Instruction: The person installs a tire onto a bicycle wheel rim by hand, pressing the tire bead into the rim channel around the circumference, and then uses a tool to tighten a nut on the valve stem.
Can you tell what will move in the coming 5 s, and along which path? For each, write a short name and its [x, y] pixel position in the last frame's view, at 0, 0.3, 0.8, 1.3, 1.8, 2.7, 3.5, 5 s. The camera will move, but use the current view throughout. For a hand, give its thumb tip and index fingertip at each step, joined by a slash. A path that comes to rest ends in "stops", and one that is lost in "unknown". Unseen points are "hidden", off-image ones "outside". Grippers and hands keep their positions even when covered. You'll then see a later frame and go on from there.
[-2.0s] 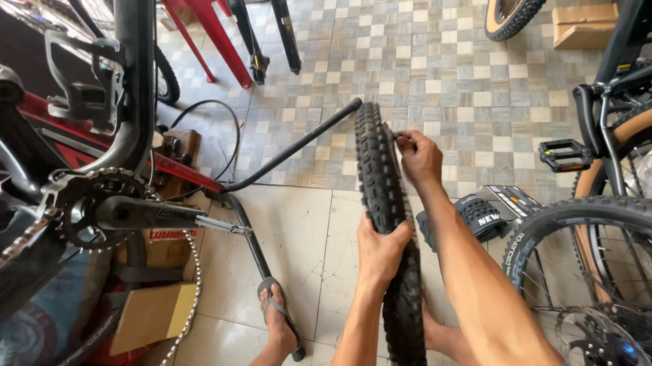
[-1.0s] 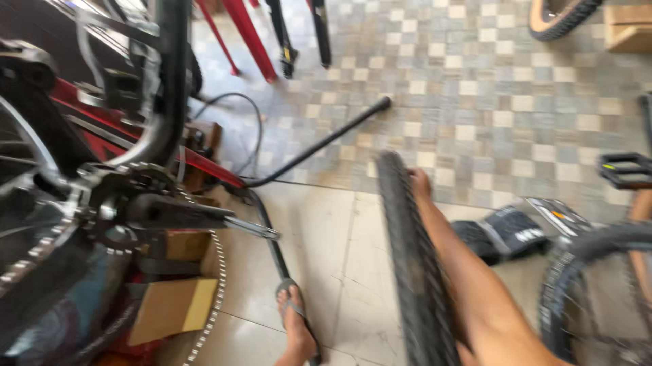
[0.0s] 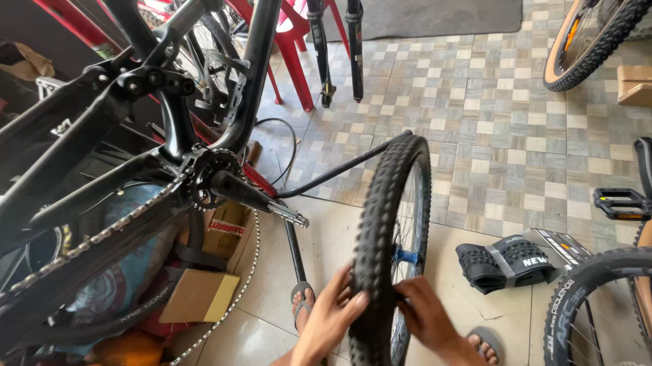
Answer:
bicycle wheel with knobby black tire and blue hub: [395, 252] [390, 252] [389, 252] [416, 276] [378, 272] [348, 275] [348, 274] [448, 327]
small black tire lever: [398, 297] [396, 229] [409, 181] [468, 212] outside [397, 172] outside hidden
left hand: [360, 282]/[336, 263] [382, 280]/[363, 255] [393, 303]/[366, 270] [363, 313]/[352, 278] [315, 355]/[324, 313] [300, 364]/[305, 332] [299, 338]/[304, 311] [407, 303]/[420, 287]
right hand: [401, 294]/[399, 278] [397, 231]/[398, 220] [403, 179]/[403, 189] [459, 206]/[460, 205] outside [390, 169]/[397, 182] outside unknown

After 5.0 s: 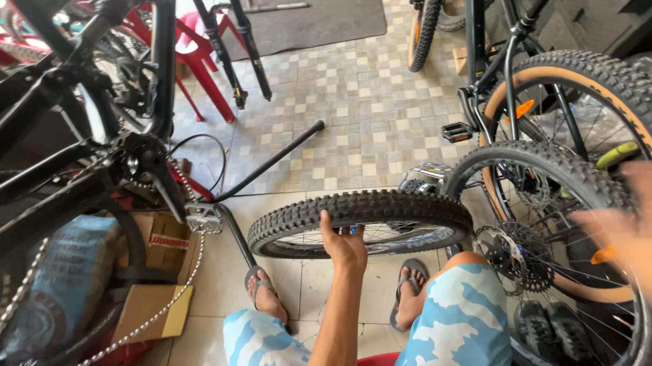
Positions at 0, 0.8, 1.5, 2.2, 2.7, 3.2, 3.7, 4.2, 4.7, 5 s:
bicycle wheel with knobby black tire and blue hub: [360, 224] [343, 232] [344, 230] [339, 226] [339, 225] [335, 218] stops
left hand: [325, 215]/[335, 206] [328, 240]/[301, 221] [333, 238]/[311, 218] [329, 240]/[317, 226] [326, 234]/[317, 223] [316, 220]/[307, 204] [307, 213]/[294, 204] [307, 213]/[298, 205] [302, 216]/[297, 202] [301, 215]/[299, 203]

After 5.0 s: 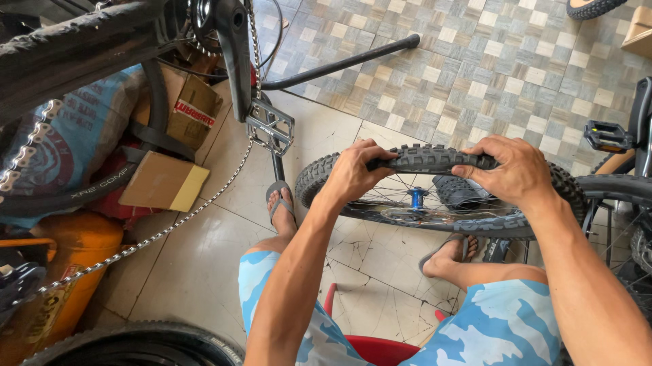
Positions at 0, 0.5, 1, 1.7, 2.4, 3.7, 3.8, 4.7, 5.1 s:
bicycle wheel with knobby black tire and blue hub: [436, 191] [436, 192] [440, 198] [442, 236] [437, 230] [432, 179] [430, 180] [410, 221] [434, 227]
left hand: [393, 172]/[395, 155] [396, 173]/[395, 160] [394, 179]/[396, 167] [416, 239]/[409, 200] [406, 236]/[399, 195] [434, 149]/[402, 141] [434, 149]/[401, 142] [368, 221]/[345, 187] [399, 225]/[383, 166]
right hand: [453, 174]/[471, 153] [455, 176]/[473, 155] [455, 184]/[472, 165] [443, 246]/[460, 192] [452, 248]/[467, 184] [437, 151]/[464, 144] [436, 151]/[462, 145] [482, 234]/[513, 192] [440, 227]/[467, 180]

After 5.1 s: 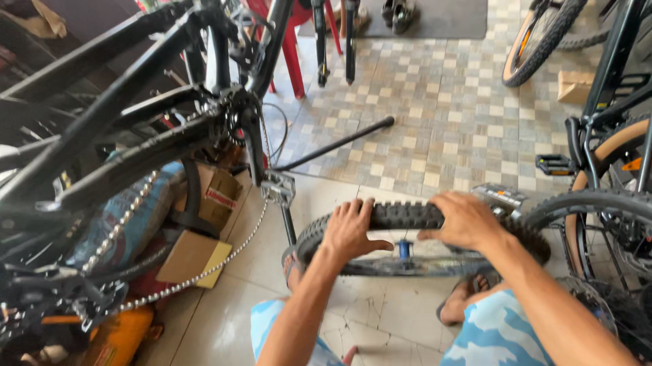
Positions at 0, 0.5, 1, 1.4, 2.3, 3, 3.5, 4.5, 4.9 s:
bicycle wheel with knobby black tire and blue hub: [416, 240] [404, 241] [400, 222] [398, 225] [397, 228] [386, 232] [408, 197] [406, 203] [405, 203]
left hand: [389, 243]/[367, 198] [378, 228]/[359, 210] [367, 206]/[346, 209] [368, 204]/[348, 209] [385, 214]/[358, 210] [356, 228]/[330, 216] [273, 155]/[302, 139] [266, 165]/[282, 135] [270, 163]/[288, 132]
right hand: [420, 239]/[433, 200] [389, 231]/[407, 199] [375, 203]/[394, 189] [377, 204]/[396, 192] [404, 213]/[420, 196] [441, 226]/[451, 184] [396, 190]/[394, 155] [388, 202]/[381, 171] [384, 207]/[380, 171]

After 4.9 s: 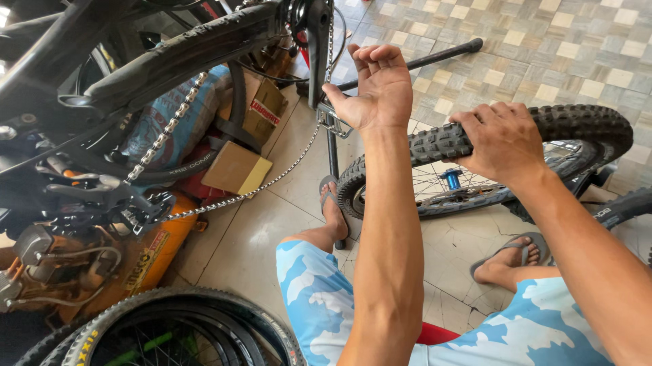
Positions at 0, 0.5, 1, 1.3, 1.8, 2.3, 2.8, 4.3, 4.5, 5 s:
bicycle wheel with knobby black tire and blue hub: [479, 165] [474, 167] [482, 171] [478, 172] [472, 181] [474, 192] [458, 192] [464, 173] [463, 176] [471, 178]
left hand: [319, 88]/[350, 49] [322, 85]/[356, 51] [443, 185]/[423, 133] [446, 179]/[418, 145] [444, 169]/[412, 166] [433, 185]/[410, 172] [477, 170]/[444, 148] [430, 196]/[398, 161] [449, 183]/[419, 171] [465, 177]/[439, 175]
right hand: [448, 164]/[456, 118] [444, 165]/[456, 122] [463, 171]/[476, 121] [463, 171]/[472, 124] [449, 167]/[472, 141] [454, 182]/[460, 137] [482, 166]/[506, 141] [440, 182]/[435, 130] [457, 178]/[471, 139] [476, 173]/[501, 150]

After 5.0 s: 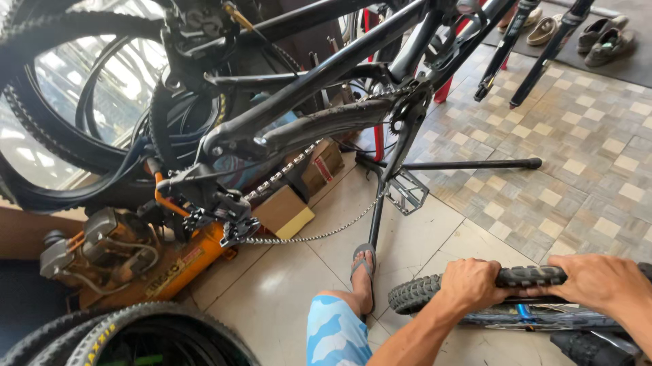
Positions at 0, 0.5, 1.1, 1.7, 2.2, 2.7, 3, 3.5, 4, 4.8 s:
bicycle wheel with knobby black tire and blue hub: [525, 297] [536, 304] [524, 296] [523, 304] [506, 298] [559, 294] [554, 296] [551, 300] [526, 297] [517, 305]
left hand: [520, 294]/[489, 283] [486, 297]/[468, 260] [530, 288]/[496, 262] [528, 286]/[488, 269] [471, 280]/[451, 245] [512, 289]/[494, 242] [519, 277]/[496, 263] [522, 276]/[494, 266] [523, 288]/[496, 248] [509, 292]/[471, 272]
right hand: [531, 294]/[559, 278] [541, 312]/[558, 249] [546, 292]/[567, 273] [538, 290]/[555, 281] [587, 330]/[624, 293] [546, 292]/[582, 245] [540, 284]/[567, 264] [538, 284]/[569, 273] [538, 288]/[565, 253] [524, 296]/[536, 282]

